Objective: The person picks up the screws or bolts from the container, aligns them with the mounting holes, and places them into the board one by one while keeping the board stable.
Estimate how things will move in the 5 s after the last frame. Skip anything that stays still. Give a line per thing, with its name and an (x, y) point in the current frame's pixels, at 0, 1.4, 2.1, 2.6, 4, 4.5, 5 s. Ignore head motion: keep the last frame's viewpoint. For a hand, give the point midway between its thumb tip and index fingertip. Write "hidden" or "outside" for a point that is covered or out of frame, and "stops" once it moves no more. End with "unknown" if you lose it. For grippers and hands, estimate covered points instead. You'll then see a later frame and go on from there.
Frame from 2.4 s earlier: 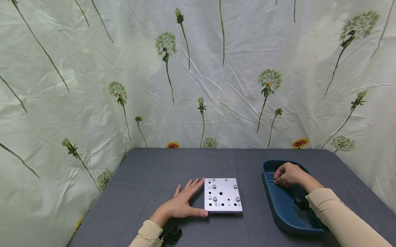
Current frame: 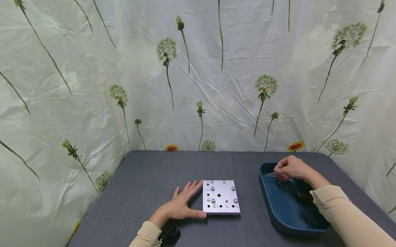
slim silver screw: (271, 174) (243, 164) (228, 168) (218, 173) (208, 181) stops
right hand: (275, 174) (244, 163) (228, 165) (218, 170) (205, 179) stops

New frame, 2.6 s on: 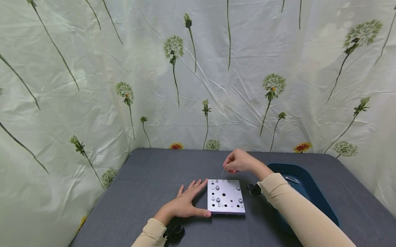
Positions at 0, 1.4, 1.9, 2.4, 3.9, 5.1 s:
slim silver screw: (223, 173) (213, 181) stops
right hand: (223, 170) (210, 178) (210, 179) (210, 179) (211, 180) (238, 170)

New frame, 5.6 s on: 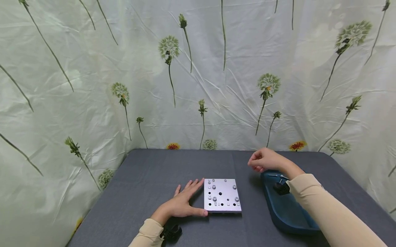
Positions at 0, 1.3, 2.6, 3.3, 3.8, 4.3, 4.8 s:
right hand: (248, 167) (281, 178) (282, 185) (281, 186) (281, 186) (282, 185) (284, 188)

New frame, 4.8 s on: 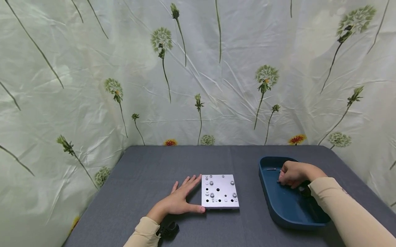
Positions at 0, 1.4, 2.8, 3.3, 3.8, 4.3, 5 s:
short silver screw: (279, 181) (274, 178) (236, 184) (226, 191) (225, 193) stops
right hand: (282, 184) (275, 178) (236, 184) (226, 192) (223, 194) stops

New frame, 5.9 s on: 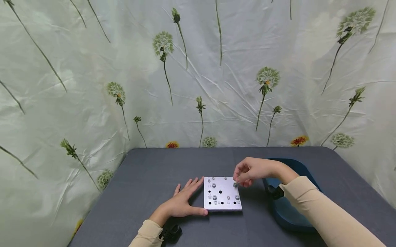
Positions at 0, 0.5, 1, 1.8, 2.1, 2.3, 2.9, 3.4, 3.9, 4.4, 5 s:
long silver screw: (273, 171) (273, 171) (273, 171) (273, 171) (272, 174) (273, 176) (273, 179) (273, 184) stops
right hand: (234, 183) (257, 168) (275, 170) (277, 175) (277, 177) (276, 177) (278, 181) (278, 186) (278, 187) stops

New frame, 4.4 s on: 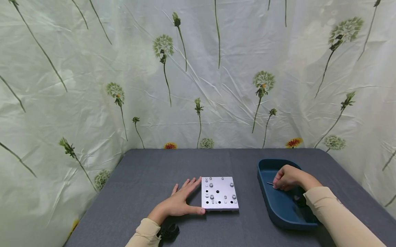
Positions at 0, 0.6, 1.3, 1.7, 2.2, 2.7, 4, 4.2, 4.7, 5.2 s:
long silver screw: (271, 184) (272, 183) (273, 172) (261, 166) (240, 168) (217, 180) (207, 189) stops
right hand: (275, 188) (277, 187) (274, 170) (261, 164) (238, 166) (215, 178) (204, 187) stops

